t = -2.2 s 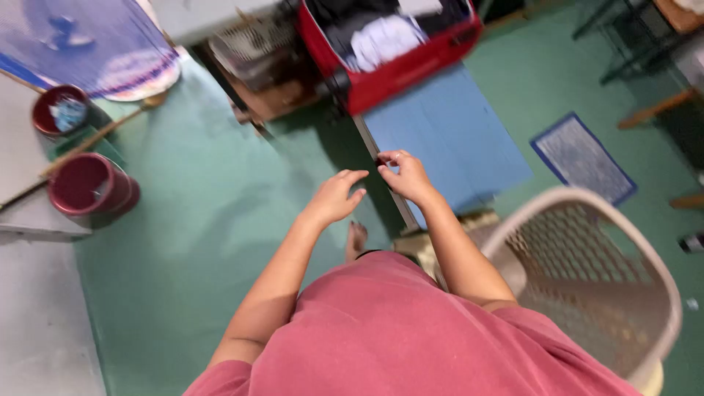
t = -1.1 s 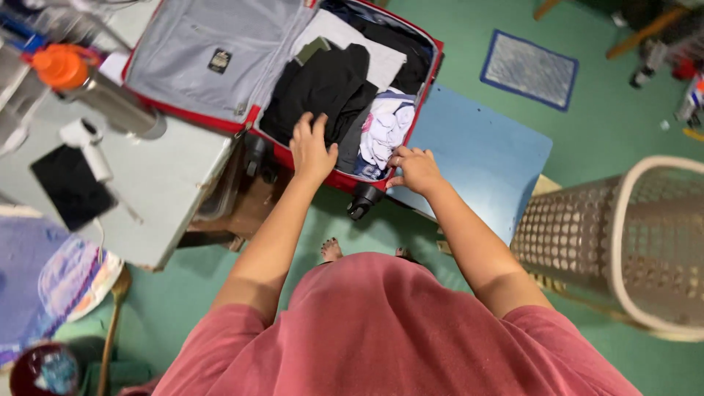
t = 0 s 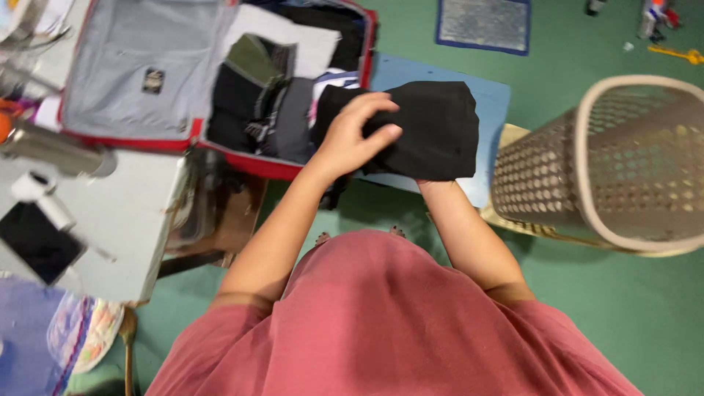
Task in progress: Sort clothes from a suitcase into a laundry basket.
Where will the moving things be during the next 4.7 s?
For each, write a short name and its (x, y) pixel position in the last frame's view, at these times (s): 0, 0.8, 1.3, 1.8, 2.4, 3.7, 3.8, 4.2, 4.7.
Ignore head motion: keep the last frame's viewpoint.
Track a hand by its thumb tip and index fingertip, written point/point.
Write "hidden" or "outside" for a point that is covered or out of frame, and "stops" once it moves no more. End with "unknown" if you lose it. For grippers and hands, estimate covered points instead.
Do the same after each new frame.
black folded garment: (412, 130) (554, 211) (583, 231) (645, 178) (585, 193) hidden hidden hidden hidden
crumpled white garment: (336, 84) (336, 84) (336, 84) (336, 84) (336, 84) (328, 132) (336, 133) (355, 137) (527, 137)
green and black underwear: (251, 86) (251, 86) (251, 86) (251, 86) (251, 86) (251, 86) (251, 86) (249, 96) (413, 116)
left hand: (395, 132)/(391, 108) (509, 164)/(521, 184) (540, 167)/(569, 201) (498, 151)/(515, 161) (413, 151)/(419, 151) (291, 117)/(288, 119) (257, 120)/(258, 116) (237, 113)/(209, 101) (397, 117)/(389, 108)
right hand: (437, 111)/(390, 108) (622, 226)/(573, 185) (610, 246)/(600, 214) (678, 190)/(661, 171) (514, 157)/(496, 146) (332, 134)/(327, 125) (339, 134)/(333, 128) (358, 138)/(351, 129) (531, 150)/(549, 138)

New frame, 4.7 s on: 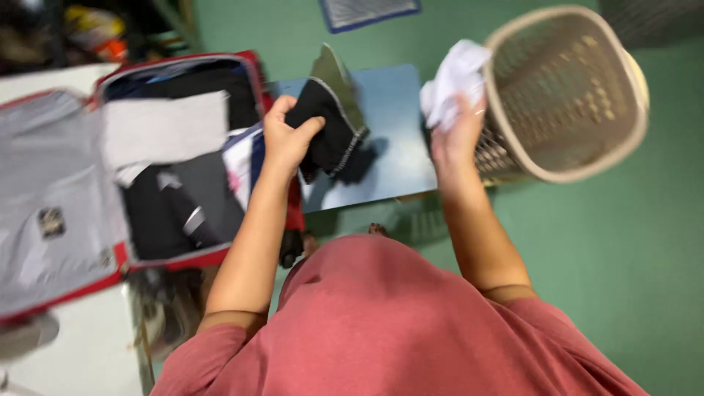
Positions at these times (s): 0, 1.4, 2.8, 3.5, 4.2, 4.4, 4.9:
green and black underwear: (332, 116) (536, 119) hidden hidden hidden hidden hidden
dark gray boxers with red tag: (207, 192) (207, 192) (228, 185) (268, 157) (299, 152) (295, 151) (281, 170)
left hand: (320, 119)/(308, 113) (409, 137)/(403, 131) (204, 188)/(208, 176) (229, 175)/(235, 155) (262, 169)/(273, 159) (243, 173)/(252, 167) (224, 166)/(218, 156)
right hand: (462, 94)/(475, 74) (456, 132)/(437, 131) (316, 148)/(302, 155) (284, 153)/(270, 149) (302, 137)/(288, 133) (312, 124)/(297, 119) (318, 143)/(307, 152)

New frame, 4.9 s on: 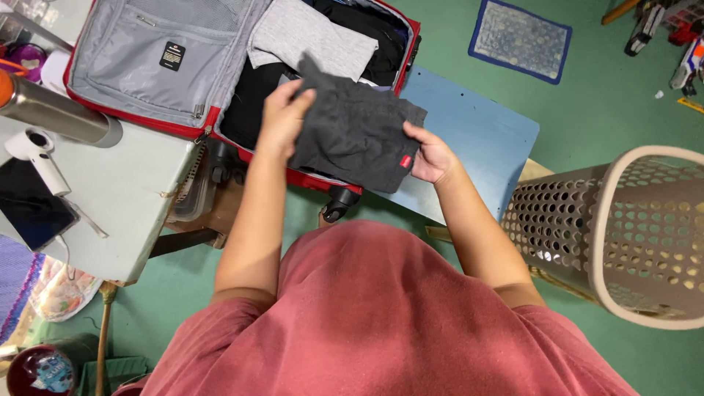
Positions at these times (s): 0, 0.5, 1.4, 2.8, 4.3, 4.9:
dark gray boxers with red tag: (354, 130) (432, 127) (423, 157) stops
navy and white sports jersey: (357, 128) (357, 128) (368, 121) (410, 117) (435, 109) (430, 114)
left hand: (313, 93)/(311, 81) (360, 119)/(364, 113) (369, 139)/(353, 119) (311, 113)/(362, 110) (307, 109)/(296, 102) (329, 129)/(324, 115)
right hand: (402, 129)/(384, 131) (432, 130)/(424, 124) (393, 158)/(396, 146) (443, 113)/(431, 81) (537, 92)/(529, 75) (509, 102)/(505, 86)

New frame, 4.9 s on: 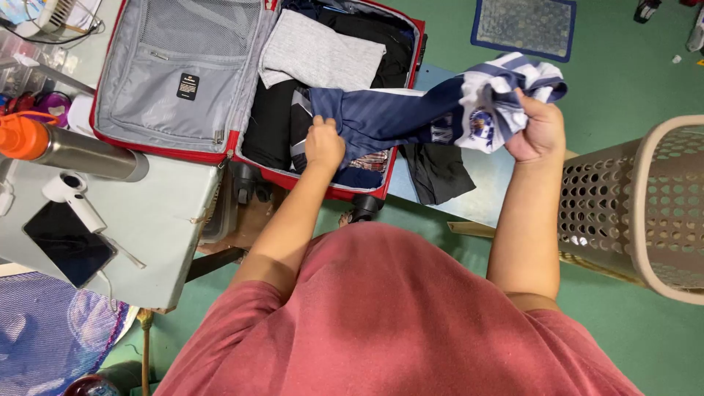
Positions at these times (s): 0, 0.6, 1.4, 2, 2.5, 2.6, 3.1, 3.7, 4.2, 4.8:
navy and white sports jersey: (435, 112) (358, 121) (328, 127) (308, 135) (344, 112) (342, 112) (334, 55) (347, 135) (346, 112) (433, 130)
left hand: (335, 138)/(329, 125) (287, 126)/(263, 118) (234, 126)/(223, 116) (356, 142)/(356, 118) (337, 92)/(330, 94) (331, 88)/(330, 92) (283, 27)/(284, 19) (317, 169)/(322, 164) (319, 135)/(290, 117) (350, 99)/(351, 90)
right hand: (516, 90)/(510, 74) (409, 83)/(408, 78) (376, 150)/(399, 128) (368, 138)/(370, 127) (390, 85)/(398, 86) (377, 83)/(392, 72) outside (393, 149)/(384, 142) (349, 162)/(339, 131) (458, 91)/(449, 85)

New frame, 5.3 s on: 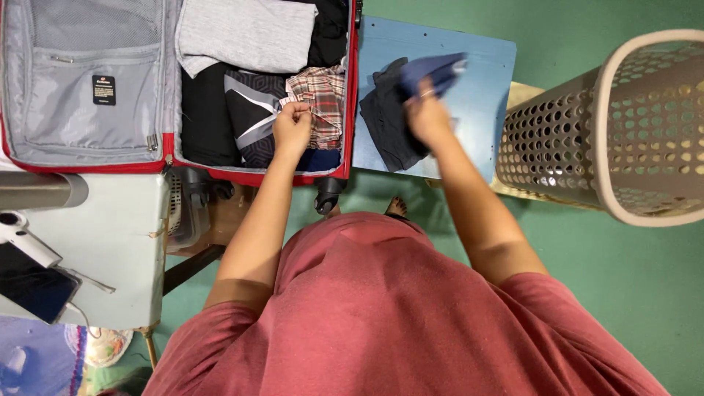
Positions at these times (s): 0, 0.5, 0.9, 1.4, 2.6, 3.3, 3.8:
navy and white sports jersey: (431, 77) (406, 108) (406, 108) (406, 108) (406, 108) (406, 108) hidden
plaid boxer shorts: (319, 103) (308, 98) (313, 101) (324, 92) (395, 115) (346, 103) (346, 103)
light gray folded garment: (246, 35) (246, 35) (246, 35) (246, 35) (246, 35) (220, 23) (408, 97)
left hand: (308, 113)/(307, 107) (330, 126)/(292, 97) (318, 123)/(319, 113) (276, 82)/(300, 75) (293, 121)/(292, 116) (265, 51)/(262, 22) (352, 137)/(365, 110)
right hand: (411, 102)/(424, 76) (354, 115)/(353, 105) (353, 112)/(348, 102) (376, 92)/(358, 85) (383, 153)/(377, 129) (354, 121)/(351, 118) (415, 72)/(387, 61)

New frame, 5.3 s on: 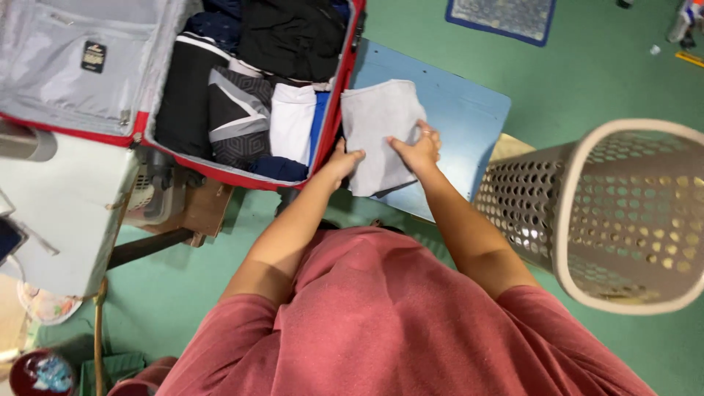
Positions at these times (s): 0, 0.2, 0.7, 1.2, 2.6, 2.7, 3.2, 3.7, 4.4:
light gray folded garment: (383, 134) (379, 137) (359, 152) (366, 155) (552, 229) (552, 229) (552, 229) hidden hidden
black and gray patterned garment: (239, 117) (239, 117) (239, 117) (239, 117) (239, 117) (239, 117) (239, 117) (215, 105) (220, 120)
left hand: (365, 151)/(345, 136) (354, 159)/(337, 146) (337, 156)/(324, 150) (343, 145)/(334, 147) (516, 185)/(519, 176) (511, 183)/(514, 175) (406, 144)/(405, 136) (250, 124)/(228, 105) (246, 124)/(224, 95)
right hand: (387, 142)/(420, 121) (390, 135)/(421, 125) (363, 168)/(377, 173) (372, 175)/(364, 170) (563, 197)/(561, 188) (558, 185)/(553, 172) (444, 153)/(436, 145) (308, 149)/(302, 146) (274, 135)/(291, 125)

